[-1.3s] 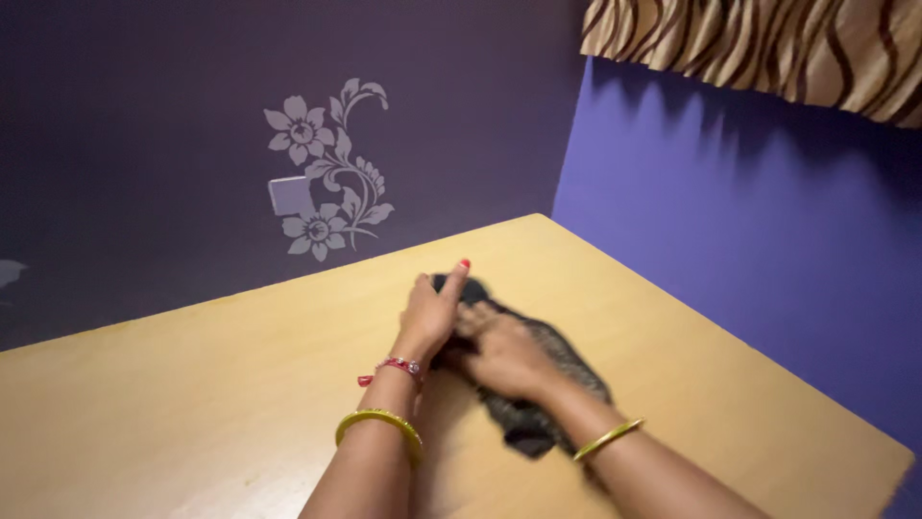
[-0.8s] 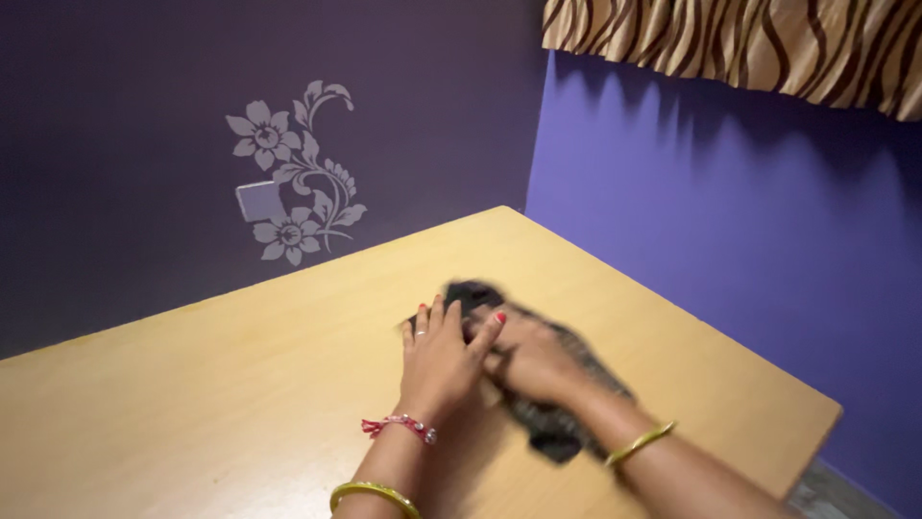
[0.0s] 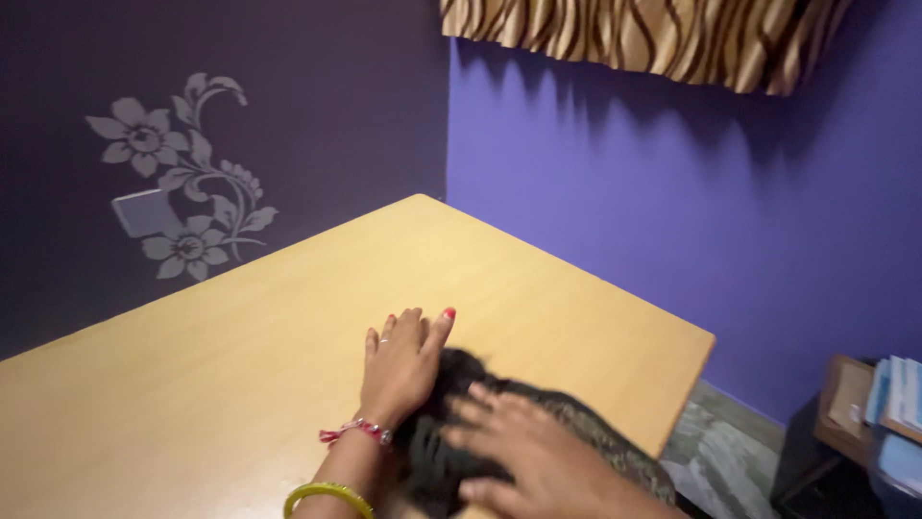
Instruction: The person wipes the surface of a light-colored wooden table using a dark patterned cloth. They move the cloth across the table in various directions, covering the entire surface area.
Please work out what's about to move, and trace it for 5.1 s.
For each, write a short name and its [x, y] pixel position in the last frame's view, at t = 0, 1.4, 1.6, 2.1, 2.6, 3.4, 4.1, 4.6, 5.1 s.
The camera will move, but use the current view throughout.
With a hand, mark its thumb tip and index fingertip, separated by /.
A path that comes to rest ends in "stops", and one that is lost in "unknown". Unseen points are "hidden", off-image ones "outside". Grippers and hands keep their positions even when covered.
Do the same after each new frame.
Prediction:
dark patterned cloth: [511, 432] [660, 344] [655, 342] [398, 514] [442, 332] outside outside hidden outside
left hand: [449, 320]/[423, 319] [474, 338]/[447, 318] [461, 341]/[445, 323] [356, 345]/[359, 348] [115, 430]/[133, 413] outside unknown
right hand: [476, 488]/[463, 432] [629, 349]/[630, 316] [609, 344]/[618, 308] outside [380, 331]/[392, 285] outside outside unknown

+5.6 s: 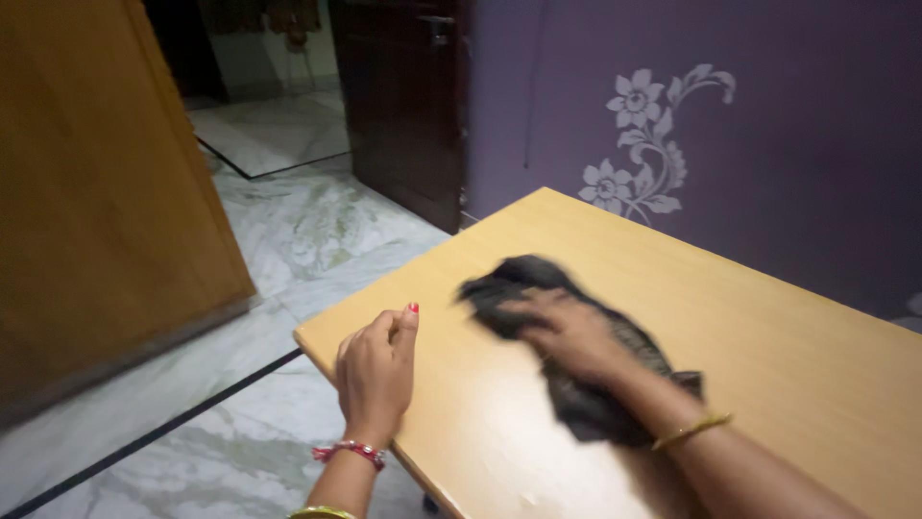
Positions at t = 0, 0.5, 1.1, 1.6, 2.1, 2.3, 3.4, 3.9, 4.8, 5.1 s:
dark patterned cloth: [579, 349] [517, 363] [395, 347] [606, 283] [652, 295] [650, 273] [624, 240] [733, 293] [631, 305] [510, 314]
left hand: [412, 311]/[408, 329] [409, 323]/[401, 334] [362, 348]/[315, 327] [487, 357]/[441, 311] [604, 327]/[539, 260] [620, 320]/[550, 253] [630, 320]/[559, 250] [635, 319]/[564, 253] [558, 288]/[544, 293] [456, 304]/[442, 304]
right hand: [522, 337]/[503, 304] [461, 368]/[432, 334] [327, 374]/[312, 341] [566, 272]/[580, 240] [608, 284]/[596, 258] [608, 264]/[607, 239] [584, 217]/[599, 203] [695, 261]/[712, 253] [580, 289]/[585, 259] [459, 310]/[448, 274]

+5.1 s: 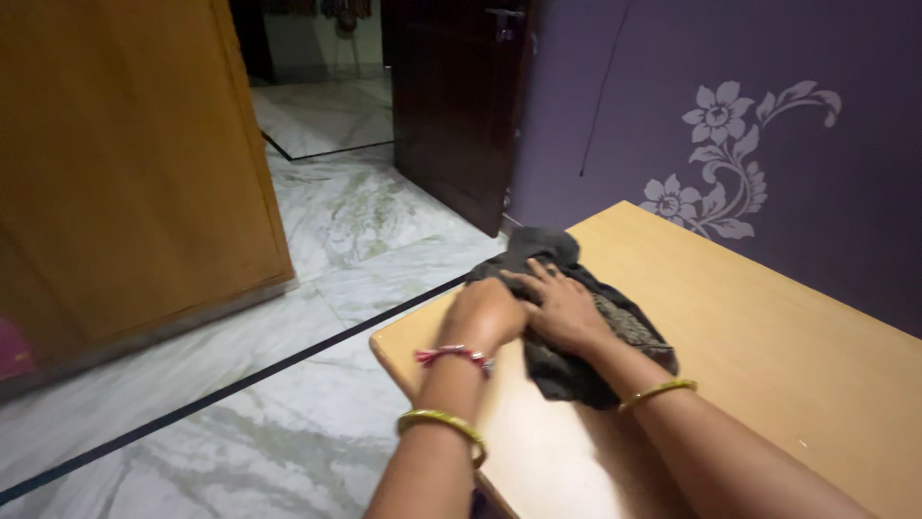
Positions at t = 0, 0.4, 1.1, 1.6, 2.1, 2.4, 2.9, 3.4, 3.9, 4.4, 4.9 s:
dark patterned cloth: [569, 317] [460, 344] [647, 372] [826, 371] [690, 349] [721, 329] [468, 359] [423, 347] [515, 440] [751, 379] [636, 366]
left hand: [522, 301]/[504, 300] [407, 293]/[385, 283] [521, 335]/[502, 309] [516, 349]/[498, 312] [481, 348]/[461, 315] [437, 349]/[417, 323] [379, 338]/[343, 319] [371, 341]/[323, 327] [402, 328]/[378, 325] [558, 355]/[519, 315] [583, 335]/[540, 317]
right hand: [516, 308]/[505, 271] [408, 359]/[396, 330] [604, 363]/[598, 319] [762, 341]/[784, 320] [640, 330]/[646, 300] [663, 303]/[687, 285] [425, 354]/[415, 316] [363, 355]/[359, 321] [455, 486]/[434, 429] [694, 355]/[702, 322] [588, 348]/[588, 314]

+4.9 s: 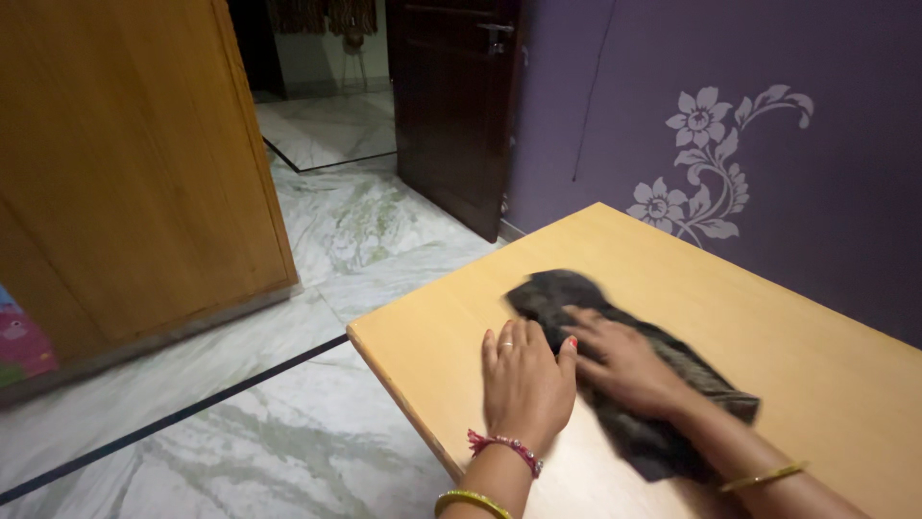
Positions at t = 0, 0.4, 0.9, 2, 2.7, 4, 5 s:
dark patterned cloth: [631, 372] [636, 310] [469, 296] [658, 265] [674, 236] [778, 338] [657, 444]
left hand: [573, 342]/[531, 325] [551, 316]/[509, 309] [506, 279]/[478, 266] [681, 307]/[616, 261] [677, 306]/[619, 261] [660, 282]/[610, 262] [685, 319]/[633, 296]
right hand: [582, 355]/[582, 321] [575, 292]/[590, 267] [455, 322]/[446, 311] [623, 256]/[619, 230] [635, 208]/[649, 202] [714, 310]/[733, 279] [601, 492]/[560, 441]

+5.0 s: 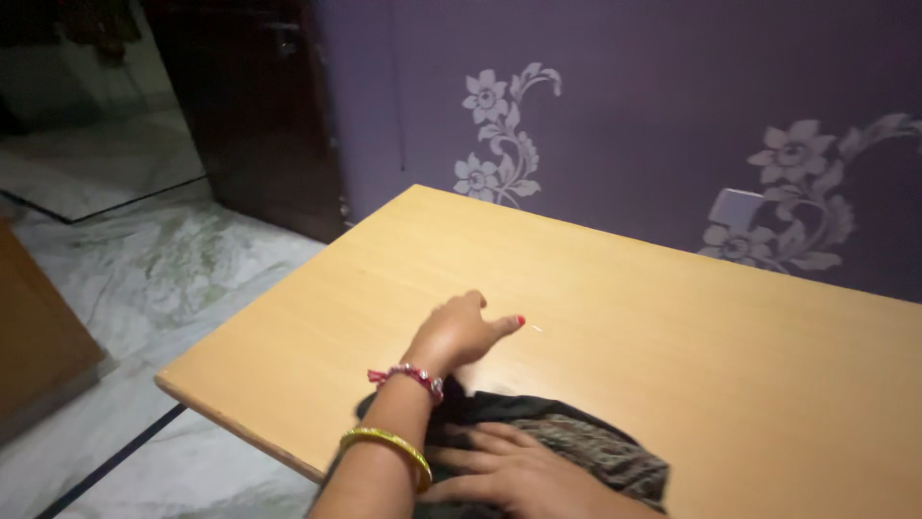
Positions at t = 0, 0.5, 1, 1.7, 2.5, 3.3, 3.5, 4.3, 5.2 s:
dark patterned cloth: [511, 454] [856, 477] [652, 447] [673, 456] outside [835, 502] [793, 499] [575, 349] [647, 278]
left hand: [520, 319]/[478, 304] [575, 377]/[539, 324] [567, 316]/[540, 320] [584, 315]/[530, 308] [658, 322]/[625, 344] [670, 329]/[636, 347] [666, 319]/[631, 338] [613, 296]/[569, 281] [620, 331]/[584, 289]
right hand: outside/[421, 485] [778, 472]/[762, 419] [584, 451]/[554, 398] [600, 470]/[580, 412] outside [760, 488]/[748, 428] [737, 503]/[706, 423] [538, 359]/[528, 324] [605, 254]/[617, 235]

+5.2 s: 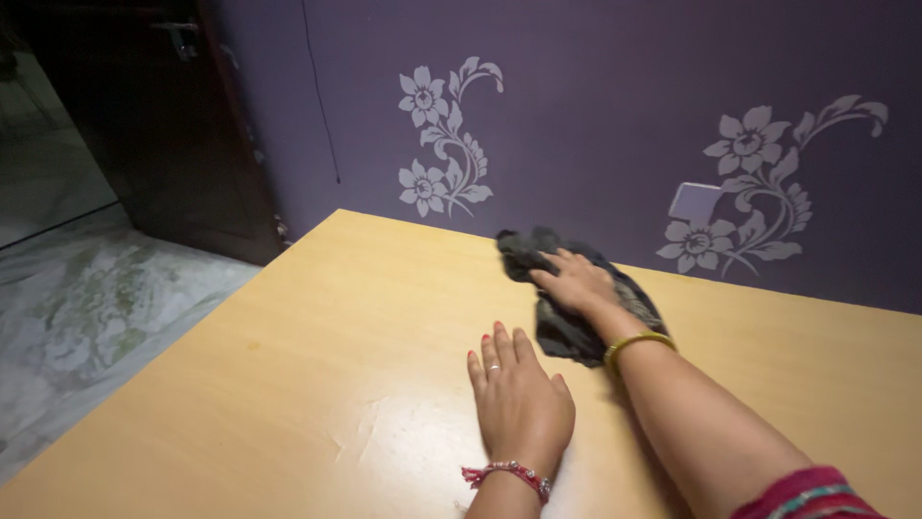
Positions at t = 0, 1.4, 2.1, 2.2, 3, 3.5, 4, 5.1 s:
dark patterned cloth: [579, 296] [714, 391] [390, 356] [386, 312] [641, 307] [862, 367] [643, 405] outside
left hand: [554, 374]/[511, 327] [536, 332]/[489, 330] [459, 299]/[424, 307] [445, 299]/[416, 311] [536, 377]/[495, 334] [543, 380]/[502, 334] [557, 358]/[516, 343] [628, 336]/[588, 361]
right hand: [533, 275]/[544, 251] [652, 366]/[656, 314] [395, 405]/[363, 375] [388, 361]/[358, 339] [598, 281]/[620, 255] [821, 332]/[865, 318] [587, 377]/[598, 333] outside/[643, 488]

